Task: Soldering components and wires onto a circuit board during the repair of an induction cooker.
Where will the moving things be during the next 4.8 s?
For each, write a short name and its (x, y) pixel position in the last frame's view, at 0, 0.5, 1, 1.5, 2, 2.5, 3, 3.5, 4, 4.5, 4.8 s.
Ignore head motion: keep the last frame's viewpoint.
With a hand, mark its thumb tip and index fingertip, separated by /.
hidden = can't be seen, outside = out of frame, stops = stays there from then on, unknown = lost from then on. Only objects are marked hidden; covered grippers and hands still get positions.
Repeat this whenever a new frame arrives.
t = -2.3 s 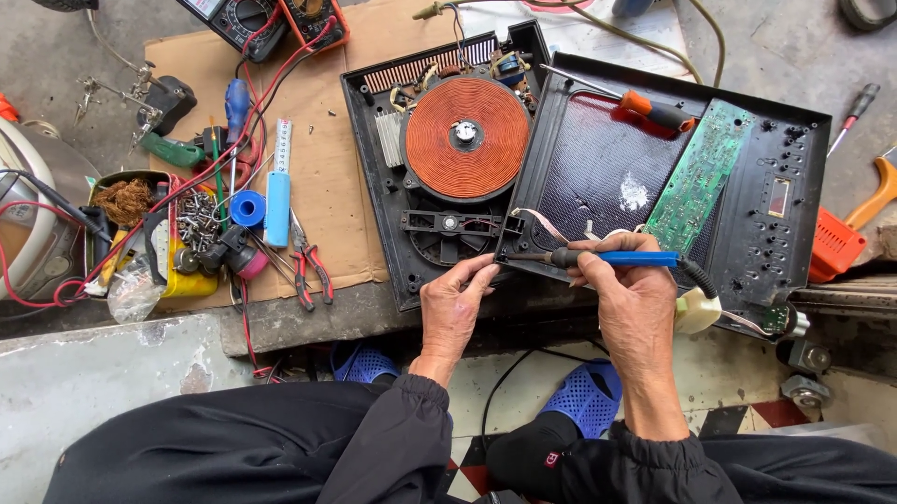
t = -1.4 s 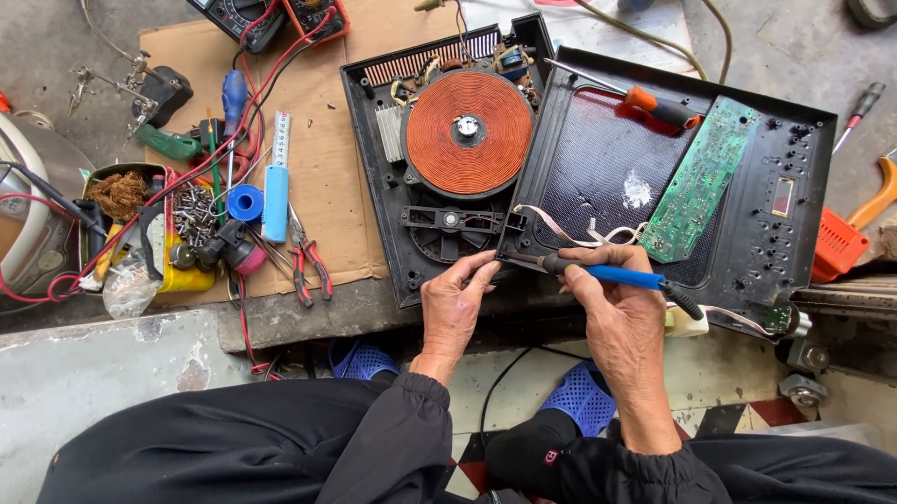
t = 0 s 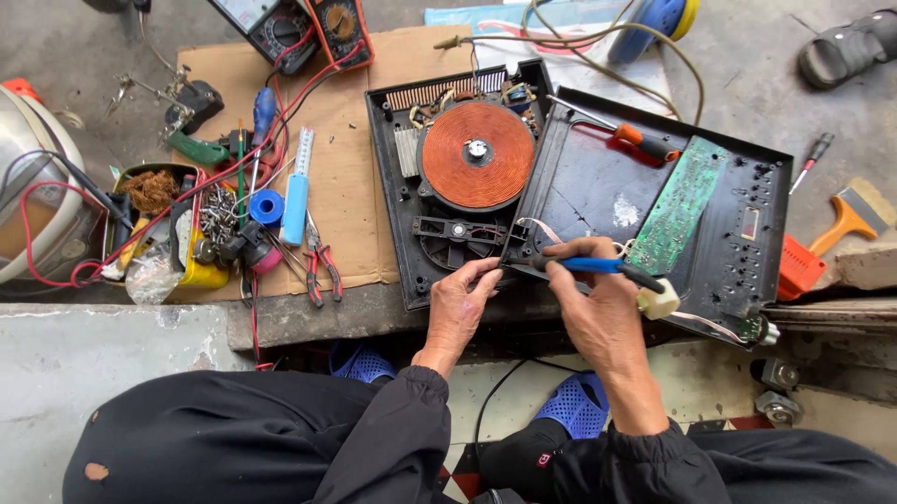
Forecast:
blue-handled soldering iron: (575, 265) (578, 263) (597, 265) (612, 269) (617, 267) (612, 265) (607, 267) (613, 266) (610, 263) (623, 267) (610, 271)
left hand: (500, 271)/(500, 258) (513, 243)/(503, 252) (507, 249)/(502, 244) (500, 258)/(502, 247) stops
right hand: (552, 264)/(558, 253) (555, 273)/(556, 259) (573, 271)/(577, 258) (586, 268)/(596, 260) (591, 262)/(603, 257) (588, 255)/(603, 255) (583, 257)/(595, 256) (589, 256)/(602, 256) (588, 255)/(598, 256) (598, 255)/(610, 256) (585, 261)/(598, 260)

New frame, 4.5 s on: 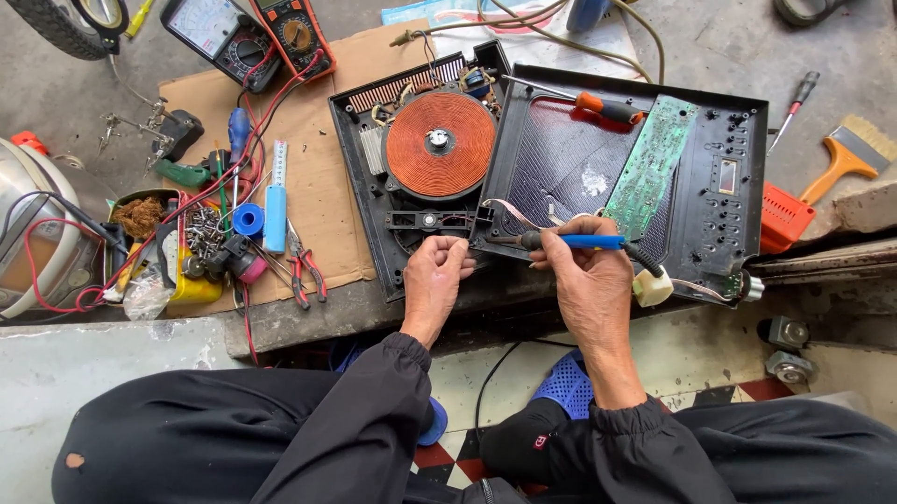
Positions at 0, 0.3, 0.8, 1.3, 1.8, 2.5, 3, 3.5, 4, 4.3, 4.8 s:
blue-handled soldering iron: (572, 241) (559, 247) (551, 243) (543, 249) (559, 240) (562, 236) (558, 235) (568, 228) (563, 220) (559, 225) (570, 230)
right hand: (546, 232)/(559, 231) (533, 239)/(547, 236) (527, 243)/(536, 237) (516, 248)/(521, 242) (532, 241)/(540, 232) (540, 234)/(550, 231) (534, 230)/(543, 230) (547, 217)/(559, 219) (540, 207)/(554, 212) (536, 215)/(551, 219) (548, 215)/(561, 221)

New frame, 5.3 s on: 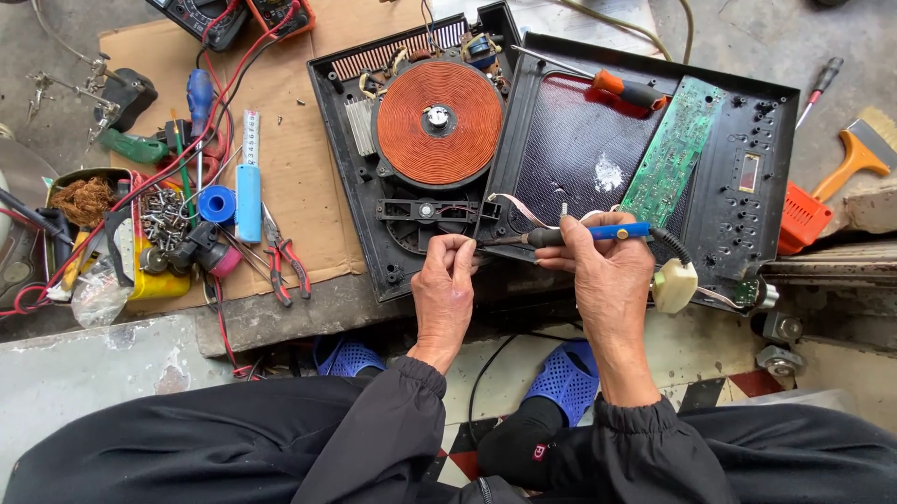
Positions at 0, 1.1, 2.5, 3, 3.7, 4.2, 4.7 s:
blue-handled soldering iron: (587, 234) (590, 238) (592, 241) (588, 238) (567, 267) (572, 230) (573, 231)
right hand: (563, 216)/(577, 223) (568, 220)/(582, 228) (570, 223)/(583, 234) (568, 227)/(583, 229) (535, 265)/(542, 251) (545, 234)/(547, 222) (553, 240)/(547, 232)

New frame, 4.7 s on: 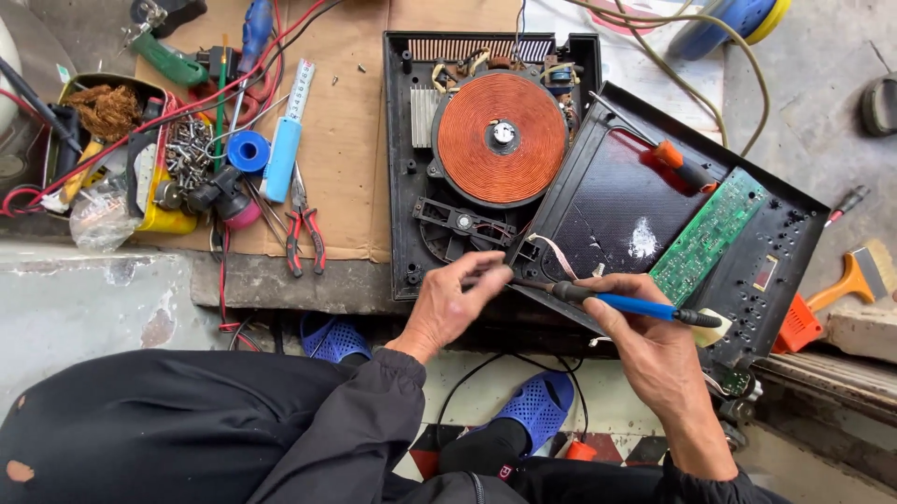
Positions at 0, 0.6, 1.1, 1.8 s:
blue-handled soldering iron: (614, 301) (603, 334) (628, 322) (626, 328)
left hand: (507, 278)/(504, 258) (510, 273)/(517, 270) (512, 279)/(512, 277) (503, 298)/(503, 280)
right hand: (592, 304)/(586, 292) (579, 335)/(572, 312) (604, 324)/(603, 303) (604, 328)/(593, 315)

